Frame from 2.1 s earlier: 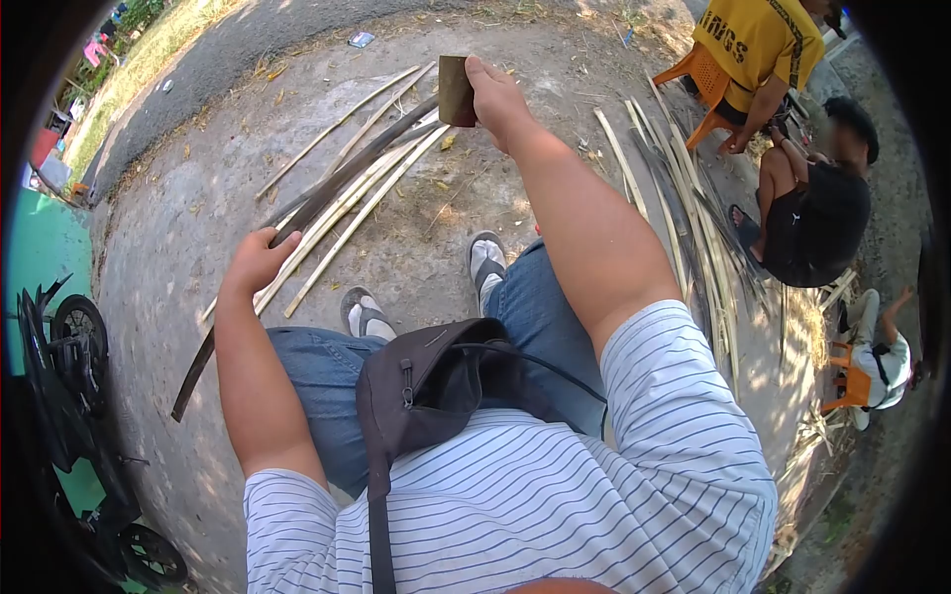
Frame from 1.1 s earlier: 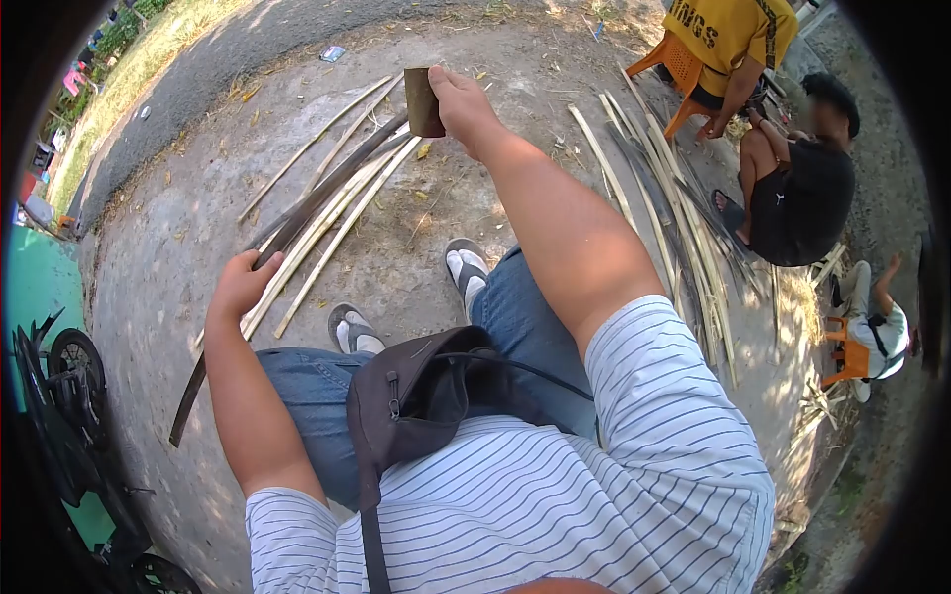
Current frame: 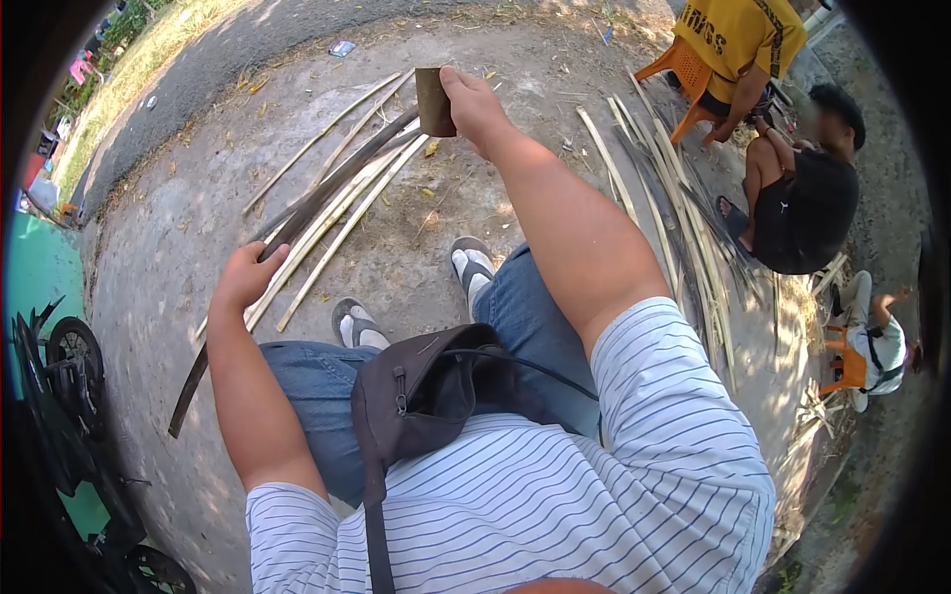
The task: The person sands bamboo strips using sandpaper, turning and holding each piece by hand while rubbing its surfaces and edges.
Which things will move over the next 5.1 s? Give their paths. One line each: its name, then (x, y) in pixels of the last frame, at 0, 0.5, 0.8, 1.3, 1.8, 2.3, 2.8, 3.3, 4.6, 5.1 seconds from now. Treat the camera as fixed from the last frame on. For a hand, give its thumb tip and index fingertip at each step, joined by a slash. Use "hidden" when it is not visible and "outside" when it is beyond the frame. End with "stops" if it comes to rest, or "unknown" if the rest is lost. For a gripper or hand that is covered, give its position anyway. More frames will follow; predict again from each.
long dark bamboo strip: (296, 223) (286, 221) (276, 220) (277, 224) (275, 217) (276, 213) (273, 232) (262, 234) stops
folded sandpaper sheet: (434, 101) (433, 104) (358, 96) (305, 152) (317, 132) (323, 120) (313, 150) (363, 93) (315, 132) (308, 155)
left hand: (288, 247)/(271, 266) (280, 247)/(266, 258) (281, 245)/(266, 252) (292, 248)/(271, 239) (290, 248)/(272, 241) (291, 247)/(270, 240) (291, 267)/(272, 247) (285, 268)/(265, 254) (276, 265)/(253, 269) (260, 270)/(247, 281)
right hand: (447, 66)/(431, 76) (441, 72)/(426, 83) (361, 121)/(357, 106) (306, 192)/(294, 168) (315, 171)/(304, 149) (320, 160)/(311, 137) (318, 186)/(305, 165) (352, 130)/(343, 110) (314, 171)/(304, 152) (312, 195)/(301, 175)

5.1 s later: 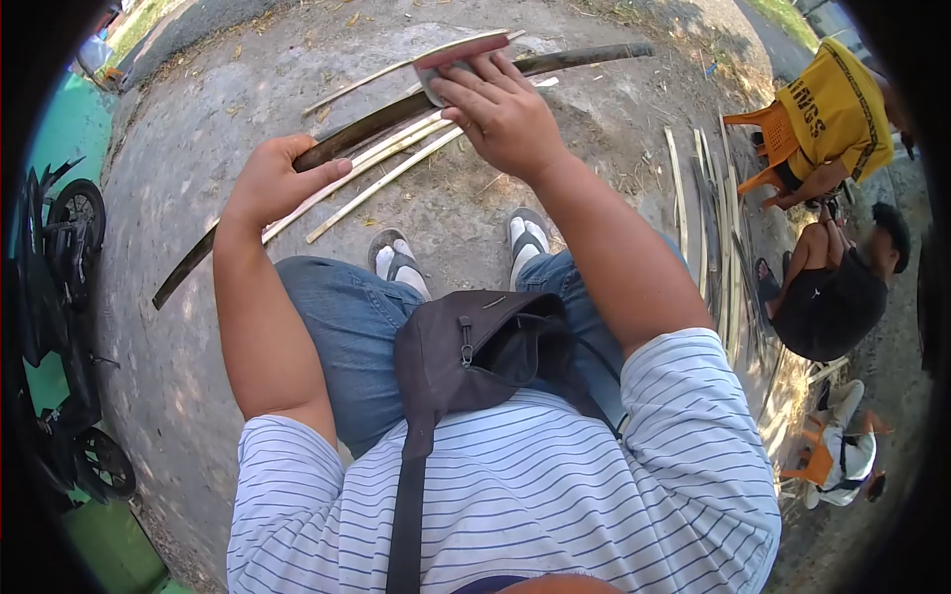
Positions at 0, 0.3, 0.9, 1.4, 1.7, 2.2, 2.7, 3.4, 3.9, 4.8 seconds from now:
long dark bamboo strip: (358, 131) (338, 112) (241, 62) (224, 106) (209, 99) (271, 104) (294, 84) (326, 111) (326, 116) (342, 111)
folded sandpaper sheet: (456, 67) (647, 85) (515, 52) (420, 95) (426, 102) (476, 44) (502, 39) (517, 37) (474, 48) (435, 63)
left hand: (347, 168)/(320, 176) (312, 135)/(296, 165) (231, 101)/(280, 79) (226, 125)/(286, 81) (220, 122)/(294, 75) (185, 124)/(170, 174) (258, 95)/(139, 144) (315, 134)/(287, 125) (342, 132)/(305, 122) (361, 122)/(326, 115)
right hand: (445, 109)/(439, 84) (666, 63)/(648, 67) (519, 49)/(509, 42) (407, 145)/(409, 99) (428, 128)/(421, 95) (487, 70)/(480, 45) (513, 63)/(507, 37) (526, 65)/(518, 37) (476, 76)/(468, 55) (429, 97)/(420, 72)

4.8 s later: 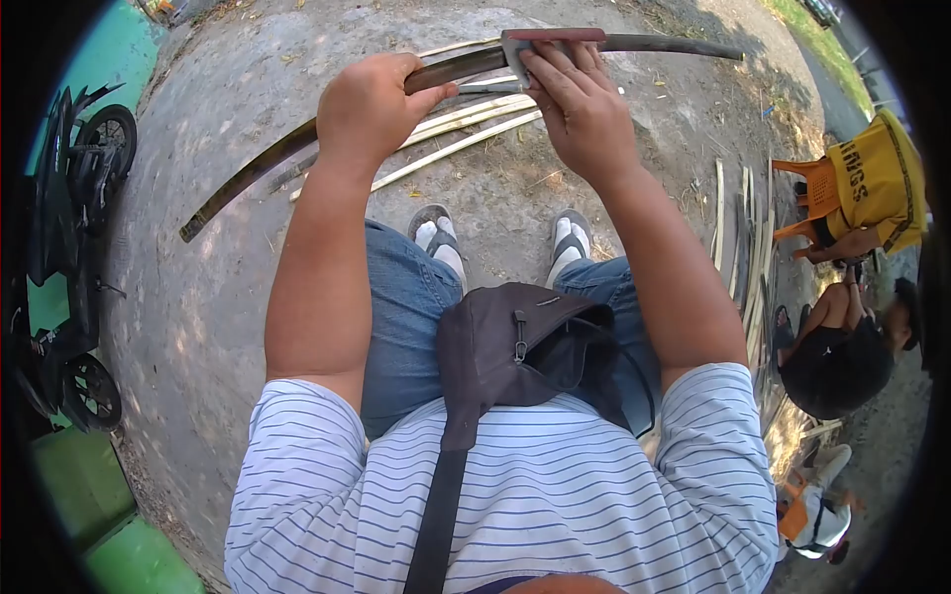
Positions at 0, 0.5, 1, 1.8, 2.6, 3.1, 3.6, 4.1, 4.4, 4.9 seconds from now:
long dark bamboo strip: (435, 74) (433, 77) (446, 91) (414, 78) (426, 65) (418, 56) (419, 59) (424, 59) (450, 40) (451, 43)
folded sandpaper sheet: (545, 50) (709, 79) (523, 61) (640, 55) (666, 77) (659, 74) stops
left hand: (455, 90)/(416, 74) (441, 99)/(404, 83) (466, 110)/(434, 93) (436, 92)/(400, 70) (443, 83)/(404, 65) (428, 79)/(385, 64) (432, 83)/(389, 70) (431, 85)/(393, 76) (437, 74)/(399, 69) (438, 75)/(399, 67)
right hand: (532, 83)/(529, 55) (708, 64)/(698, 68) (515, 96)/(511, 69) (631, 64)/(635, 61) (687, 59)/(664, 58) (674, 58)/(654, 64) (665, 59)/(644, 66) (663, 57)/(642, 62) (662, 57)/(644, 63) (672, 59)/(651, 59)

